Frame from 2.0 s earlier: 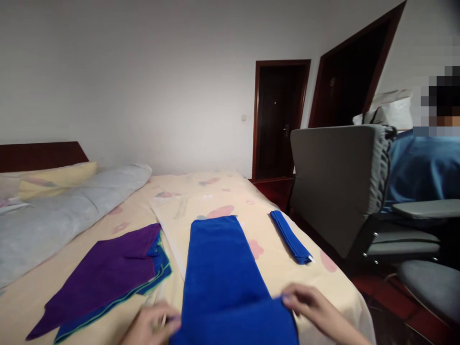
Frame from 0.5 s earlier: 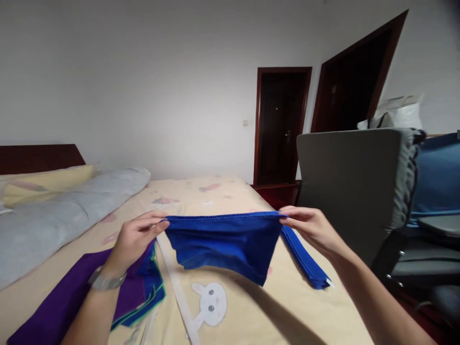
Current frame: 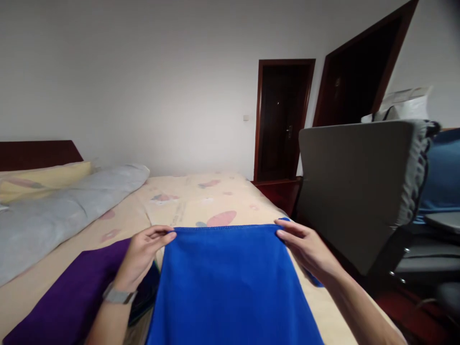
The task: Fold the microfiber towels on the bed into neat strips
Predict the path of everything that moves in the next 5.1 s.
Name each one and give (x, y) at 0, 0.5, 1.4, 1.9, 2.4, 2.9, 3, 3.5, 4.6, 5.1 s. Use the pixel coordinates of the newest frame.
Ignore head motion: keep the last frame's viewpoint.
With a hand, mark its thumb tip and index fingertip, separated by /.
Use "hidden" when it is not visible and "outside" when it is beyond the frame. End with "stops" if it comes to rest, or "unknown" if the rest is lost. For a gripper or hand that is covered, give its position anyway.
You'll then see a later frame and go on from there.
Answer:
blue microfiber towel: (231, 286) (230, 283) (228, 289) (228, 285) (227, 286) (225, 283) (226, 282) (226, 285) (227, 282) (226, 274)
left hand: (176, 234)/(174, 228) (198, 235)/(197, 235) outside/(205, 332) (216, 245)/(216, 236) (201, 241)/(197, 233) (197, 264)/(191, 253) (192, 268)/(187, 257) (201, 344)/(203, 306) outside/(206, 338) (192, 305)/(189, 310)
right hand: (278, 231)/(273, 221) (247, 233)/(246, 229) outside/(255, 312) (218, 244)/(221, 235) (243, 236)/(246, 227) (249, 252)/(251, 242) (255, 254)/(257, 243) (257, 322)/(254, 290) (276, 328)/(263, 321) (270, 294)/(267, 297)

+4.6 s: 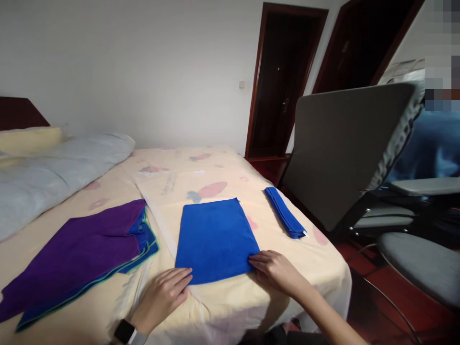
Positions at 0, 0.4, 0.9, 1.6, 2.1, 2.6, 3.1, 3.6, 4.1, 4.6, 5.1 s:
left hand: (184, 285)/(197, 280) (184, 257)/(182, 261) (183, 257)/(181, 261) (185, 261)/(181, 264) (183, 265)/(187, 259) (200, 275)/(213, 263) (186, 277)/(195, 270) (208, 273)/(218, 260) (196, 275)/(205, 265) (206, 272)/(215, 260) (188, 279)/(197, 272)
right hand: (255, 268)/(246, 264) (253, 245)/(250, 248) (255, 246)/(255, 252) (254, 247)/(254, 248) (250, 249)/(246, 245) (223, 270)/(214, 259) (257, 261)/(245, 251) (228, 268)/(218, 256) (253, 258)/(243, 248) (226, 268)/(217, 256) (255, 261)/(243, 251)

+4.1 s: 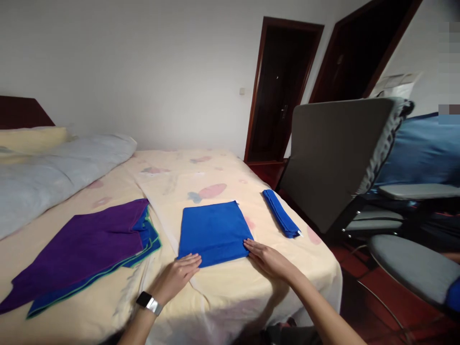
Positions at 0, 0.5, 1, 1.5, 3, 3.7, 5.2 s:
left hand: (197, 269)/(206, 260) (207, 266)/(215, 255) (189, 272)/(198, 266) (207, 268)/(215, 258) (182, 244)/(181, 235) (184, 243)/(184, 246) (200, 255)/(210, 246)
right hand: (251, 254)/(241, 244) (225, 263)/(217, 252) (253, 257)/(242, 247) (222, 265)/(213, 256) (248, 229)/(248, 224) (248, 235)/(245, 228) (233, 249)/(223, 239)

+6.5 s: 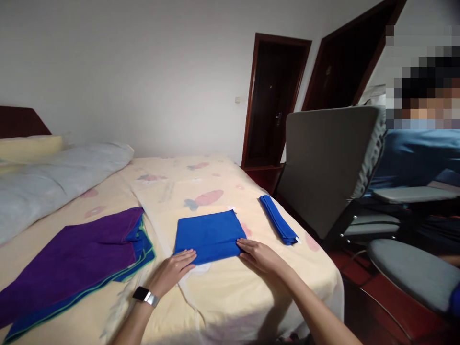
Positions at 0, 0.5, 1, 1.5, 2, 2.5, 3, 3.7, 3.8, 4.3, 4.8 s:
blue microfiber towel: (209, 237) (209, 235) (210, 237) (209, 235) (209, 237) (210, 239) (208, 246) stops
left hand: (195, 266)/(201, 254) (202, 263)/(208, 253) (195, 264)/(200, 253) (194, 265)/(201, 255) (184, 267)/(190, 256) (172, 263)/(180, 257) (174, 258)/(173, 251) (200, 267)/(208, 253) (196, 268)/(203, 254) (193, 264)/(199, 258) (191, 268)/(198, 256)
right hand: (241, 255)/(233, 242) (224, 261)/(215, 250) (237, 254)/(229, 243) (235, 256)/(226, 246) (246, 253)/(236, 243) (253, 254)/(240, 244) (244, 245)/(241, 237) (212, 265)/(205, 251) (221, 262)/(213, 249) (232, 259)/(225, 242) (232, 259)/(224, 247)

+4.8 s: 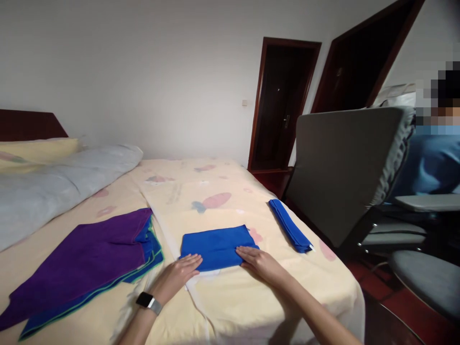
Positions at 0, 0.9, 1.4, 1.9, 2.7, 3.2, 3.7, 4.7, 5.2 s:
blue microfiber towel: (218, 248) (217, 240) (218, 247) (218, 247) (217, 245) (217, 246) (218, 245) (213, 233) (225, 239)
left hand: (200, 272)/(207, 259) (188, 242)/(189, 234) (188, 246)/(186, 242) (207, 255)/(213, 244) (203, 260)/(207, 248) (205, 260)/(211, 244) (188, 260)/(197, 245) (191, 245)/(195, 233) (192, 248)/(202, 240)
right hand: (242, 264)/(233, 252) (248, 237)/(245, 229) (253, 238)/(249, 231) (230, 251)/(224, 239) (244, 250)/(236, 237) (234, 252)/(227, 239) (256, 251)/(247, 237) (241, 234)/(233, 224) (258, 239)/(250, 229)

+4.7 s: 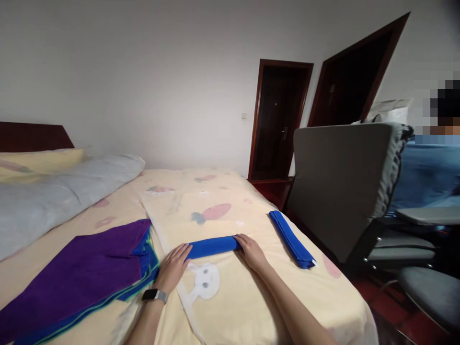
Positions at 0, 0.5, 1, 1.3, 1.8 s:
blue microfiber towel: (213, 246) (224, 252) (290, 204) (288, 230) (282, 228)
left hand: (190, 259)/(194, 246) (191, 262)/(201, 253) (247, 215)/(252, 205) (214, 273)/(221, 273) (164, 271)/(168, 265)
right hand: (242, 248)/(234, 237) (259, 253)/(250, 242) (310, 227)/(304, 214) (302, 245)/(295, 236) (286, 242)/(286, 233)

